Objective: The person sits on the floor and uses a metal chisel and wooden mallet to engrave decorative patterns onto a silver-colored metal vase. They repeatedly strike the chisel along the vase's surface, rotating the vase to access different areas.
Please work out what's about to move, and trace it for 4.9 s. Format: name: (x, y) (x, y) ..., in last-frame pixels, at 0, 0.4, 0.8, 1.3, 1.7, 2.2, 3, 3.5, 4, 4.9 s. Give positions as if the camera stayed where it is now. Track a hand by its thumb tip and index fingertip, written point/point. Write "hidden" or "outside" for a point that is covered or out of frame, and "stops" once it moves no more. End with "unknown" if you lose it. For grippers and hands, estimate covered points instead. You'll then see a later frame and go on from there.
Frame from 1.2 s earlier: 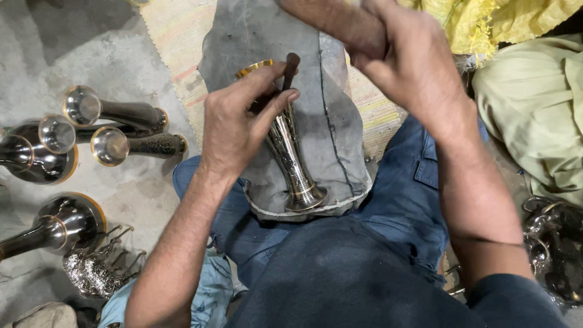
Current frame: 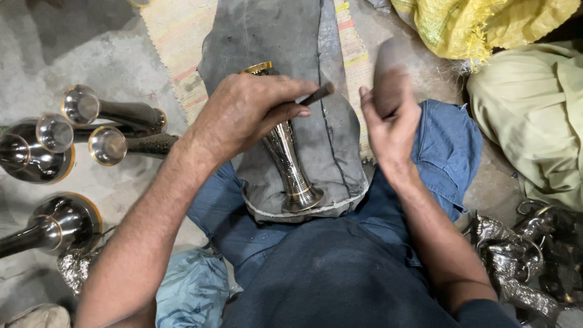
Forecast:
metal chisel: (310, 98) (315, 107) (312, 120) (295, 89) (304, 104) (298, 99) (261, 88) (238, 108) (237, 122) (281, 77)
wooden block mallet: (390, 80) (394, 96) (381, 113) (381, 97) (415, 92) (355, 88) (301, 42) (260, 64) (208, 92) (342, 44)
left hand: (307, 116)/(313, 89) (308, 124)/(319, 100) (302, 132)/(317, 110) (292, 108)/(298, 76) (299, 120)/(312, 95) (293, 114)/(299, 86) (266, 106)/(259, 85) (251, 109)/(235, 95) (254, 118)/(234, 119) (285, 101)/(286, 70)
right hand: (367, 97)/(382, 87) (369, 103)/(383, 98) (368, 112)/(381, 107) (368, 104)/(383, 91) (377, 91)/(390, 97) (371, 90)/(385, 81) (350, 43)/(349, 19) unknown

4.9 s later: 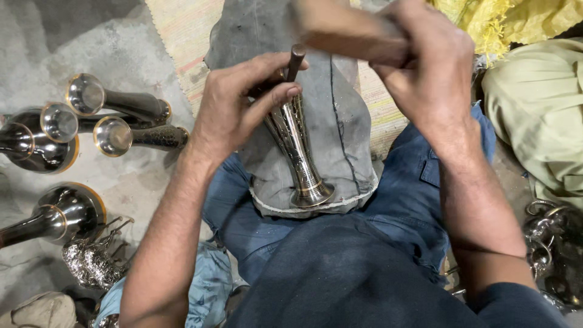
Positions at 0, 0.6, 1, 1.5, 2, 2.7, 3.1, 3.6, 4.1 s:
metal chisel: (291, 69) (285, 76) (265, 77) (275, 90) (292, 86) (205, 128) (223, 163) (243, 149) (266, 131)
wooden block mallet: (357, 35) (335, 30) (288, 17) (336, 38) (373, 41) (290, 73) (304, 60) (292, 53) (285, 78)
left hand: (295, 93)/(297, 61) (291, 95)/(284, 65) (273, 95)/(260, 73) (282, 102)/(274, 76) (294, 106)/(290, 76) (217, 127)/(203, 111) (232, 161)/(225, 149) (255, 149)/(244, 133) (282, 137)/(269, 120)
right hand: (375, 55)/(386, 24) (377, 55)/(377, 25) (350, 39)/(363, 15) (371, 51)/(370, 13) (375, 74)/(382, 27) (288, 111)/(304, 37) (291, 102)/(285, 48) (286, 107)/(295, 50) (290, 112)/(291, 55)

